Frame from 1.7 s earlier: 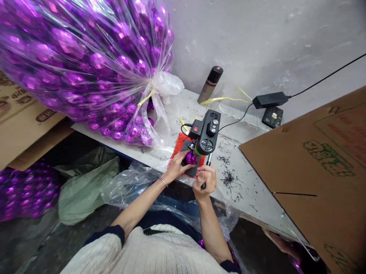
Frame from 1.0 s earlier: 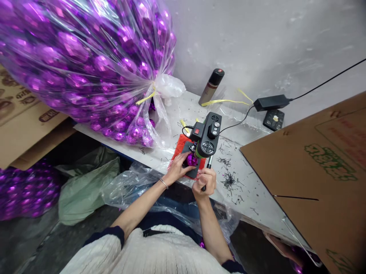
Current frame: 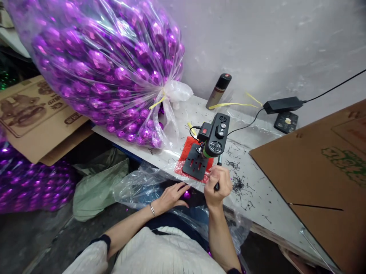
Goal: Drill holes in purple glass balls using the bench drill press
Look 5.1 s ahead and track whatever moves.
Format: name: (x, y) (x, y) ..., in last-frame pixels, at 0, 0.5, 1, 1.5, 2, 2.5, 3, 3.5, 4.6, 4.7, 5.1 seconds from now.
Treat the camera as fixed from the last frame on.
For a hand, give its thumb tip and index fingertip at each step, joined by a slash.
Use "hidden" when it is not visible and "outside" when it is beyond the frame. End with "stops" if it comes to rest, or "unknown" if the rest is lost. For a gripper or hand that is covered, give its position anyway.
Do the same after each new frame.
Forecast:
drill press lever handle: (218, 177) (216, 177) (217, 176) (217, 176) (217, 176) (218, 176) (217, 176) (215, 176) (213, 177) (210, 179) (221, 176)
purple glass ball: hidden hidden (158, 115) (171, 141) (185, 160) (191, 161) (199, 162) (199, 162) (199, 162) (199, 163) (192, 182)
left hand: (189, 208)/(190, 190) (159, 118)/(161, 113) (164, 131)/(163, 127) (167, 135)/(172, 133) (187, 159)/(185, 150) (195, 166)/(190, 153) (201, 168)/(200, 154) (202, 170)/(201, 155) (202, 170)/(200, 155) (202, 170)/(200, 155) (195, 194)/(195, 173)
right hand: (214, 172)/(207, 178) (212, 173)/(206, 177) (212, 173)/(205, 177) (213, 173)/(206, 178) (212, 172)/(206, 177) (212, 173)/(206, 177) (212, 173)/(206, 177) (210, 176)/(204, 178) (208, 177)/(202, 179) (207, 178)/(202, 180) (219, 170)/(211, 176)

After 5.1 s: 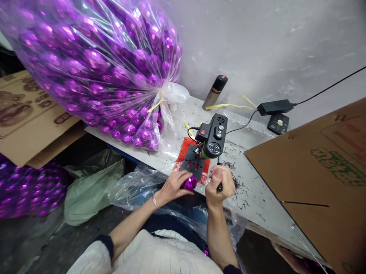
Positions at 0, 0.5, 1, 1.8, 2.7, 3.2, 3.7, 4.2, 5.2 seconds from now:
drill press lever handle: (220, 177) (216, 176) (215, 177) (219, 175) (222, 174) (220, 175) (213, 177) (212, 178) (217, 176)
purple glass ball: hidden hidden hidden (176, 155) (196, 163) (197, 162) (197, 162) (197, 162) (191, 191)
left hand: (193, 194)/(193, 173) (162, 132)/(167, 127) (160, 123)/(160, 120) (174, 150)/(179, 153) (199, 170)/(195, 157) (199, 169)/(197, 156) (199, 169)/(197, 155) (198, 169)/(196, 155) (192, 203)/(194, 184)
right hand: (217, 171)/(209, 177) (213, 173)/(206, 179) (211, 173)/(205, 178) (215, 171)/(209, 178) (217, 169)/(210, 176) (214, 172)/(208, 177) (208, 176)/(203, 178) (208, 178)/(202, 180) (216, 171)/(209, 177)

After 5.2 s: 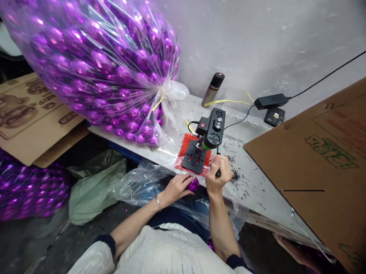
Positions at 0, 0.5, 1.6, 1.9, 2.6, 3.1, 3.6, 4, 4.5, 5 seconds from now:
purple glass ball: hidden (157, 112) (188, 155) (191, 156) (196, 156) (198, 157) (197, 156) (197, 157) (197, 156) (194, 180)
left hand: (195, 195)/(196, 177) (160, 121)/(159, 118) (192, 160)/(188, 148) (196, 163)/(192, 148) (199, 162)/(198, 149) (201, 164)/(199, 149) (201, 164)/(199, 150) (201, 165)/(198, 151) (201, 164)/(198, 150) (198, 195)/(197, 172)
right hand: (217, 159)/(210, 166) (213, 162)/(207, 168) (213, 163)/(207, 168) (213, 164)/(207, 168) (213, 163)/(207, 168) (214, 164)/(208, 167) (210, 167)/(204, 169) (209, 168)/(204, 170) (208, 169)/(202, 171) (216, 160)/(210, 165)

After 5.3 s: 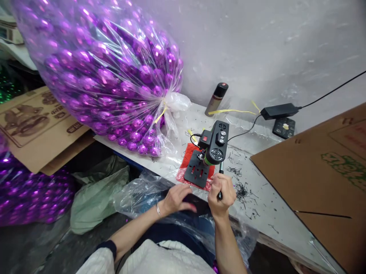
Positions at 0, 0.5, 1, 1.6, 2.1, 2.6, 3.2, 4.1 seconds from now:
drill press lever handle: (220, 184) (220, 184) (219, 183) (220, 184) (220, 184) (221, 183) (227, 180) (225, 181)
purple glass ball: hidden hidden (160, 117) (179, 161) (198, 167) (198, 167) (200, 164) (201, 168)
left hand: (194, 201)/(193, 186) (161, 125)/(161, 121) (167, 128)/(164, 122) (179, 159)/(180, 156) (201, 173)/(196, 160) (201, 175)/(198, 161) (202, 173)/(199, 159) (204, 175)/(200, 162)
right hand: (216, 181)/(210, 185) (216, 180)/(209, 185) (214, 181)/(208, 184) (215, 180)/(209, 185) (215, 180)/(209, 184) (217, 180)/(211, 184) (222, 175)/(215, 182) (220, 177)/(214, 181)

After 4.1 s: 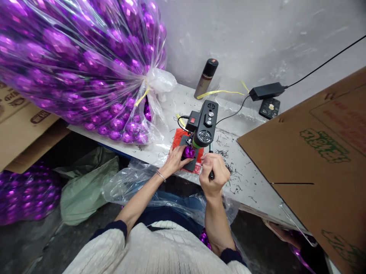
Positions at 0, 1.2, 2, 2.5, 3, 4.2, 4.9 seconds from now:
drill press lever handle: (211, 163) (203, 167) (210, 165) (206, 167) (205, 167) (212, 164) (204, 167)
purple glass ball: (189, 153) (189, 153) (188, 168) hidden hidden hidden hidden
purple glass ball: hidden hidden hidden hidden (147, 105) (188, 151) (189, 153)
left hand: (192, 159)/(189, 147) (191, 160)/(188, 146) (190, 179)/(187, 161) (156, 132)/(160, 125) (152, 118)/(151, 111) (191, 157)/(186, 145) (191, 160)/(188, 147)
right hand: (206, 160)/(200, 164) (199, 168)/(194, 170) (206, 160)/(199, 165) (202, 163)/(195, 168) (201, 163)/(195, 169) (206, 160)/(200, 166) (199, 167)/(193, 168)

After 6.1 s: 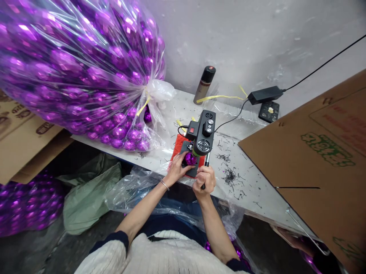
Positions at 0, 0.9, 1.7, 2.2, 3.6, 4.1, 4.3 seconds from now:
left hand: (193, 166)/(189, 152) (193, 166)/(189, 153) (182, 193)/(182, 184) (149, 117)/(149, 112) (195, 166)/(190, 152) stops

